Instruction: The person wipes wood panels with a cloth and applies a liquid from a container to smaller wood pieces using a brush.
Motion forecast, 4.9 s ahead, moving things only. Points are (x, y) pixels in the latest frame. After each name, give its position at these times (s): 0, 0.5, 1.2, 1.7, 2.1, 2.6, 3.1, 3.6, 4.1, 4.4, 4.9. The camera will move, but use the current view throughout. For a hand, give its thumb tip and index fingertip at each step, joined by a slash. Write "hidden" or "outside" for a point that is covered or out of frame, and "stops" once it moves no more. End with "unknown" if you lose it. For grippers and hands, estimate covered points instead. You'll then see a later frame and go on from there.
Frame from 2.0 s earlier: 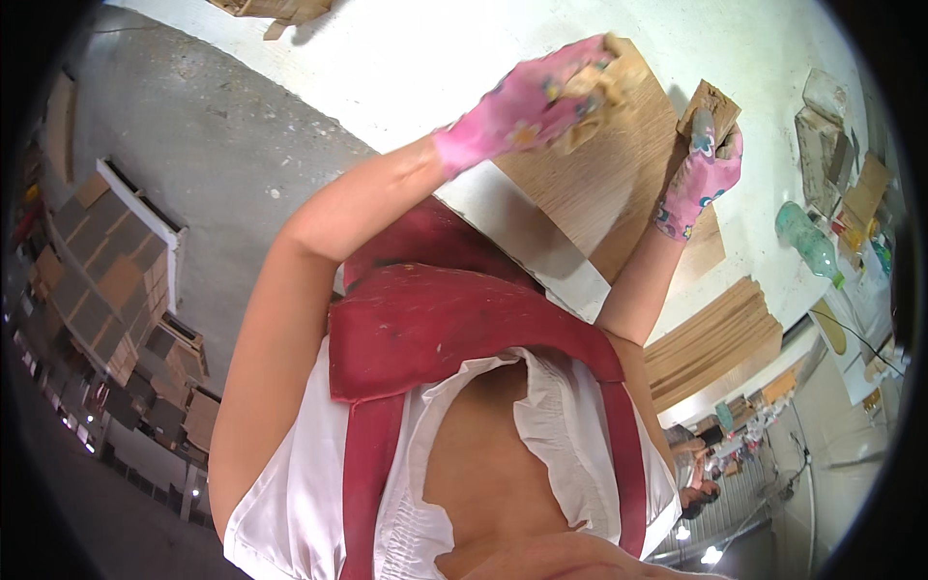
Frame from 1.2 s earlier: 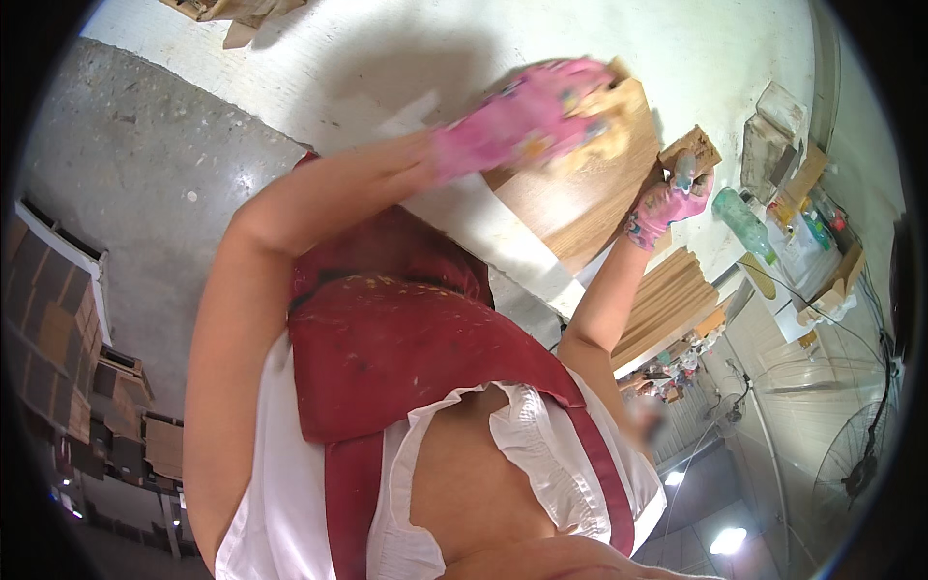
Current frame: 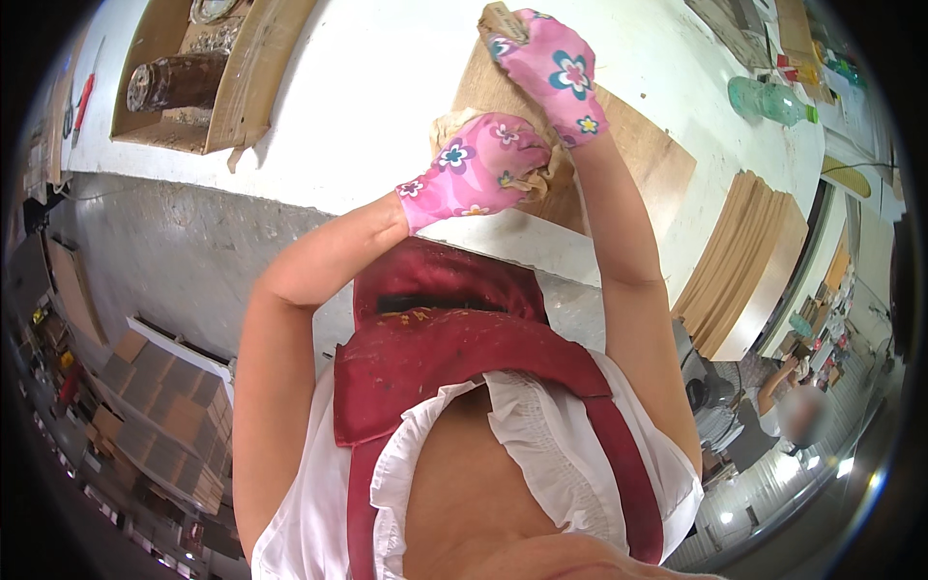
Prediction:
crumpled beige cloth: (486, 148) (526, 163) (481, 142) (496, 141) (504, 98) (531, 116) (515, 98) (518, 95) (634, 249) (621, 248) (579, 223)
small brown sanding block: (502, 26) (598, 69) (694, 158) (651, 245) (638, 266) (456, 195) (501, 209) (650, 294) (656, 312) (689, 254) (674, 202)
left hand: (529, 184)/(543, 156) (514, 185)/(535, 157) (462, 157)/(486, 120) (484, 155)/(501, 119) (494, 93)/(513, 61) (527, 125)/(558, 112) (502, 99)/(524, 68) (507, 95)/(525, 63) (617, 247)/(647, 257) (601, 250)/(626, 271) (549, 255)/(571, 282)
right hand: (503, 31)/(513, 28) (593, 84)/(605, 80) (691, 167)/(695, 161) (648, 251)/(661, 242) (630, 270)/(649, 267) (451, 211)/(470, 193) (495, 218)/(514, 214) (649, 291)/(657, 294) (654, 315)/(665, 311) (685, 263)/(696, 254) (660, 138)/(660, 129)

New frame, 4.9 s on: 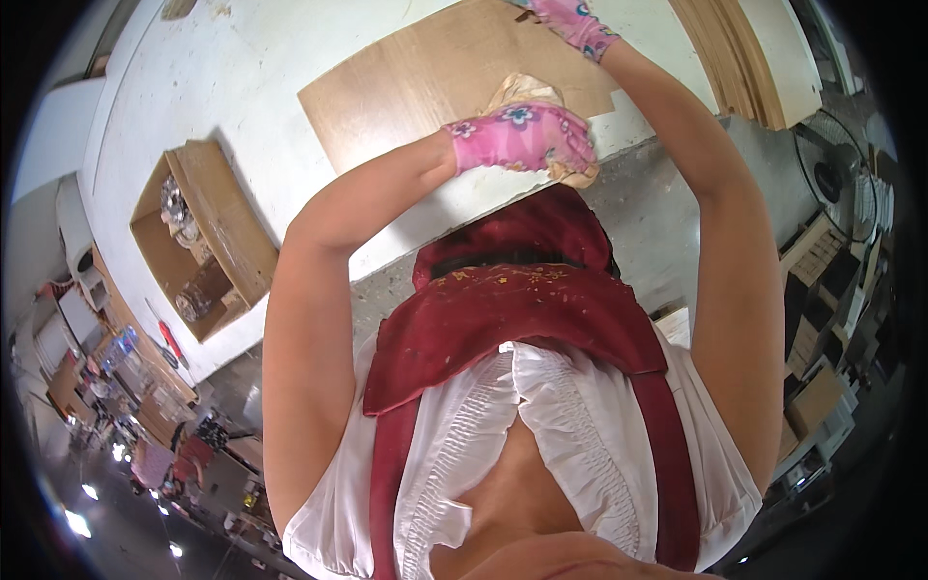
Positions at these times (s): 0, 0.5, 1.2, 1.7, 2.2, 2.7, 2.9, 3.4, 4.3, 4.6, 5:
crumpled beige cloth: (539, 116) (350, 212) (339, 70) (338, 58) (508, 5) (550, 5) (552, 12) (536, 3) outside outside outside
small brown sanding block: (585, 17) (527, 2) (444, 4) (562, 44) (486, 111) (479, 115) (488, 118) (486, 99) (484, 102) (485, 96) (485, 92)
wood panel with two holes on one side: (452, 84) (452, 84) (455, 87) (458, 83) (463, 97) (469, 86) (468, 84) (474, 89) (468, 82) stops
left hand: (546, 163)/(584, 168) (344, 222)/(340, 196) (344, 62)/(339, 41) (337, 40)/(332, 30) outside (575, 19)/(609, 6) (563, 22)/(605, 8) (551, 6)/outside outside outside outside
right hand: outside outside (450, 12)/outside (555, 49)/(558, 29) (493, 129)/(493, 96) (489, 132)/(486, 99) (497, 136)/(491, 102) (493, 115)/(485, 81) (495, 119)/(487, 87) (496, 112)/(485, 77) (494, 110)/(486, 76)

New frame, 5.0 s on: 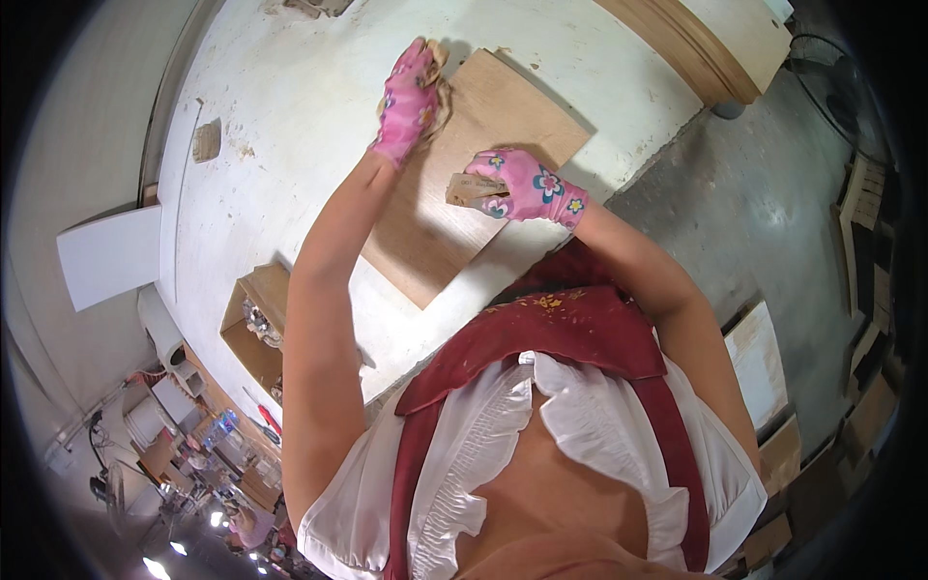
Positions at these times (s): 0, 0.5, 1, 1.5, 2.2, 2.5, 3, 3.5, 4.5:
crumpled beige cloth: (432, 87) (325, 161) (434, 188) (552, 85) (503, 61) (567, 122) (382, 184) (367, 253) (346, 305)
small brown sanding block: (471, 190) (476, 177) (483, 169) (477, 195) (475, 196) (478, 197) (478, 188) (543, 75) (621, 52)
wood panel with two holes on one side: (467, 171) (467, 171) (467, 171) (467, 171) (467, 171) (467, 171) (467, 171) (456, 183) (459, 200)
left hand: (426, 79)/(429, 48) (308, 167)/(303, 147) (427, 223)/(414, 180) (532, 102)/(550, 71) (479, 70)/(489, 46) (537, 129)/(563, 112) (374, 206)/(363, 175) (357, 271)/(353, 254) (344, 304)/(325, 291)
right hand: (484, 204)/(469, 174) (489, 188)/(477, 157) (494, 182)/(485, 152) (491, 207)/(471, 175) (488, 210)/(471, 179) (495, 213)/(479, 185) (489, 198)/(482, 170) (539, 90)/(550, 75) (650, 79)/(609, 43)

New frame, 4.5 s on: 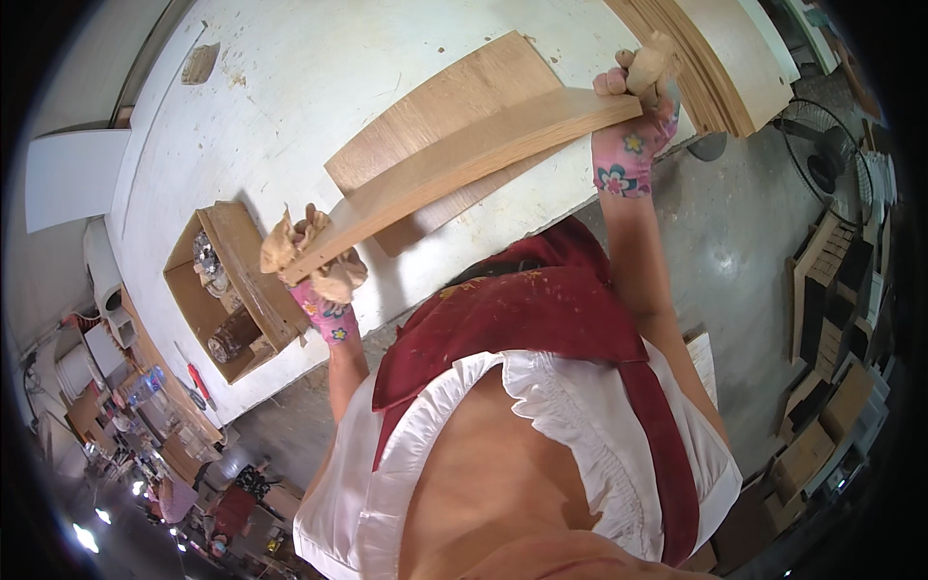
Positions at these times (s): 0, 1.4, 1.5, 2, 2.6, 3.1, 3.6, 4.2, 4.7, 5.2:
crumpled beige cloth: (312, 254) (464, 191) (478, 180) (526, 164) (523, 202) (504, 205) (503, 182) (505, 191) (503, 187) (461, 182)
small brown sanding block: (652, 64) (560, 76) (538, 82) (393, 260) (361, 226) (321, 173) (391, 105) (533, 24) (568, 68) (630, 152)
wood panel with two holes on one side: (464, 159) (445, 157) (448, 156) (461, 151) stops
left hand: (310, 251)/(292, 235) (471, 230)/(457, 183) (489, 218)/(484, 174) (520, 231)/(522, 206) (504, 210)/(508, 184) (494, 208)/(500, 179) (491, 215)/(501, 182) (487, 223)/(495, 193) (486, 222)/(493, 191) (441, 220)/(413, 173)
right hand: (672, 92)/(643, 55) (562, 90)/(560, 62) (545, 93)/(541, 62) (411, 253)/(387, 245) (371, 222)/(363, 218) (318, 184)/(330, 166) (396, 114)/(402, 103) (550, 27)/(552, 7) (571, 74)/(578, 58) (632, 160)/(639, 143)

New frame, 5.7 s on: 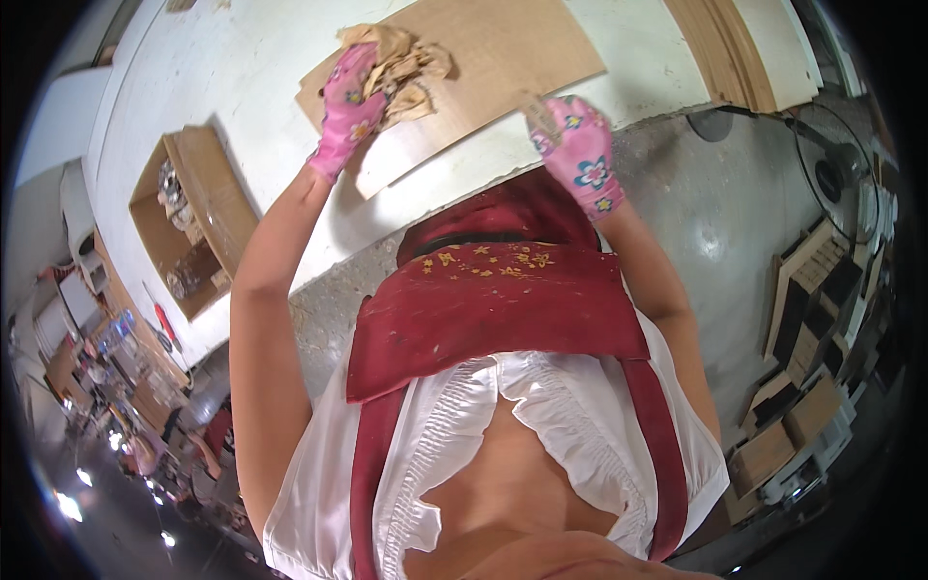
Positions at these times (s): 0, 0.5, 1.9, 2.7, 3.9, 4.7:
crumpled beige cloth: (399, 72) (416, 70) (498, 148) (365, 155) (351, 68) (614, 97)
small brown sanding block: (536, 116) (380, 230) (476, 6) (404, 36) (480, 92) (459, 110)
left hand: (378, 88)/(377, 49) (394, 79)/(392, 37) (445, 173)/(480, 154) (353, 171)/(331, 149) (342, 91)/(326, 57) (585, 92)/(629, 79)
right hand: (532, 131)/(545, 100) (392, 236)/(383, 219) (490, 14)/outside (408, 42)/(405, 15) (488, 106)/(480, 72) (474, 127)/(461, 95)

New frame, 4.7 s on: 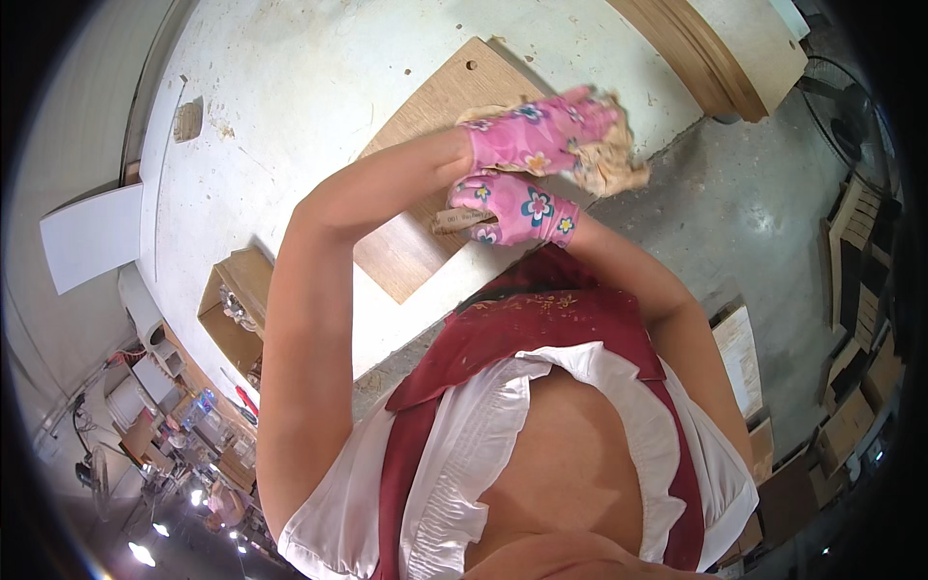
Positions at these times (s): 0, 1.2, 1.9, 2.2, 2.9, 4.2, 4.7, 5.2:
crumpled beige cloth: (603, 152) (332, 165) (429, 197) (372, 271) (369, 230) (499, 20) (532, 144) (525, 138)
small brown sanding block: (458, 220) (461, 209) (551, 79) (541, 93) (719, 177) (801, 103) (718, 71) (403, 250)
wood panel with two holes on one side: (461, 167) (461, 167) (461, 167) (435, 173) (531, 152) outside outside outside
left hand: (575, 155)/(612, 129) (333, 188)/(316, 160) (466, 220)/(464, 178) (378, 272)/(352, 263) (356, 239)/(351, 215) (465, 18)/outside (505, 204)/(511, 170) (503, 190)/(506, 169)
right hand: (475, 233)/(457, 205) (473, 221)/(458, 192) (554, 93)/(561, 68) (545, 105)/(553, 80) (721, 210)/(728, 184) (786, 110)/(800, 98) (706, 85)/(724, 63) (413, 247)/(392, 228)

